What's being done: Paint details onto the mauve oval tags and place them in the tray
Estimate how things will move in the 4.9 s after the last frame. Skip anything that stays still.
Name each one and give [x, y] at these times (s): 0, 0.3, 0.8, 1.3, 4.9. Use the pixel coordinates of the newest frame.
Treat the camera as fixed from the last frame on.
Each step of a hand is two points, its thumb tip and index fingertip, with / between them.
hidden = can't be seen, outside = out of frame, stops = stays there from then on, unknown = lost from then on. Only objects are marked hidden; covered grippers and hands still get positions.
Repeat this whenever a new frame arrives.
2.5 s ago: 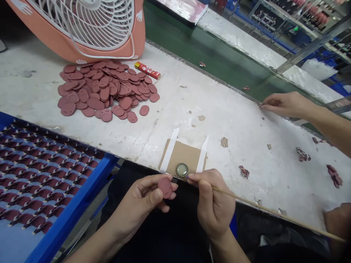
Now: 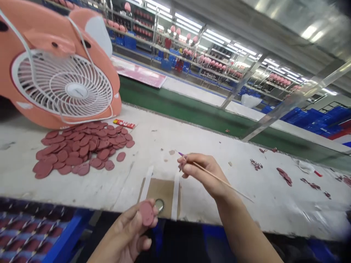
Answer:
wooden applicator stick with purple tip: [216, 177] [211, 251] [197, 260] [193, 261] [176, 231]
mauve oval tag: [146, 213] [150, 241] [147, 247] [146, 246] [148, 241]
small painted figurine: [182, 164] [167, 229] [160, 236] [157, 237] [156, 252]
left hand: [147, 211]/[153, 206] [150, 232]/[160, 233] [145, 239]/[156, 242] [147, 239]/[157, 241] [148, 237]/[158, 238]
right hand: [181, 164]/[178, 163] [165, 238]/[164, 227] [156, 250]/[155, 243] [153, 249]/[150, 245] outside/[154, 228]

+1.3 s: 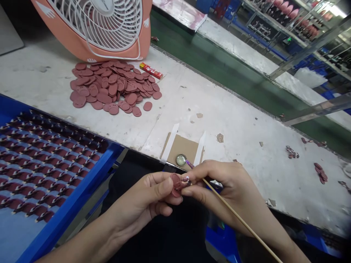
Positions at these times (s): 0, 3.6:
wooden applicator stick with purple tip: [233, 212] [219, 181]
small painted figurine: [185, 182] [187, 190]
right hand: [184, 190]/[183, 186] [195, 209]/[196, 172]

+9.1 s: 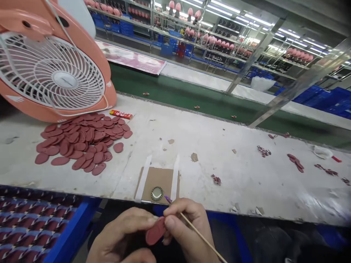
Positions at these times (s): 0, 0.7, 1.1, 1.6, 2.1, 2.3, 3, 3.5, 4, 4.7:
wooden applicator stick with purple tip: [196, 231] [195, 212] [190, 222] [185, 226] [199, 200] [197, 209] [201, 200] [203, 197] [203, 203] [195, 208]
mauve oval tag: [156, 231] [127, 214] [137, 218] [134, 221] [136, 214] [138, 214] stops
right hand: [164, 220]/[163, 216] [166, 200]/[157, 198] [170, 225]/[153, 224] [157, 229]/[141, 229] [169, 196]/[160, 196] [171, 209]/[157, 211] [168, 197]/[159, 197] [173, 197]/[161, 199] [169, 197]/[159, 197] [164, 208]/[151, 210]

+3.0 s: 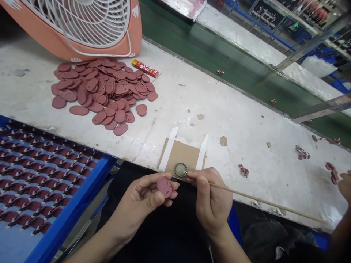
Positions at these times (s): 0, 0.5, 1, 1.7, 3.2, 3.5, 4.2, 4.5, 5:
wooden applicator stick with purple tip: [252, 197] [265, 198] [258, 203] [260, 213] hidden [318, 155] [268, 261] [251, 254] [243, 258]
mauve oval tag: [165, 187] [166, 187] [165, 185] [168, 188] hidden [177, 178] [171, 210] [169, 207] [168, 206]
small painted figurine: [220, 72] [220, 72] [220, 72] [220, 72] [273, 71] [238, 122] [187, 204] [183, 198] [179, 199]
right hand: [200, 180]/[189, 177] [211, 182]/[194, 180] [201, 180]/[190, 176] [203, 194]/[187, 192] [267, 73]/[264, 74] [251, 123]/[235, 116] [190, 216]/[186, 204] [185, 214]/[183, 206] [181, 215]/[176, 211]

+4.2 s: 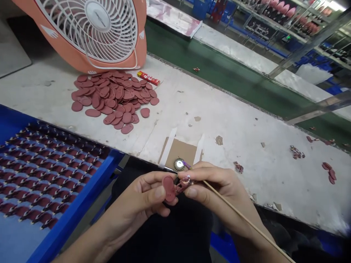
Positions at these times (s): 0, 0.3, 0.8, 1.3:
wooden applicator stick with purple tip: [239, 213] [228, 211] [223, 214] [219, 213]
small painted figurine: [183, 184] [179, 182] [176, 183] [174, 182]
right hand: [184, 190]/[181, 178] [181, 190]/[178, 180] [177, 191]/[173, 185] [174, 192]/[169, 185]

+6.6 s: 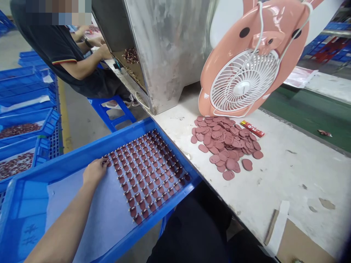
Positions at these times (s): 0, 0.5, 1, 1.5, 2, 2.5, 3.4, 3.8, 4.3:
left hand: [112, 162]/[110, 159] [143, 155]/[140, 149] [229, 210]/[256, 223] outside outside/[297, 260] outside outside outside outside

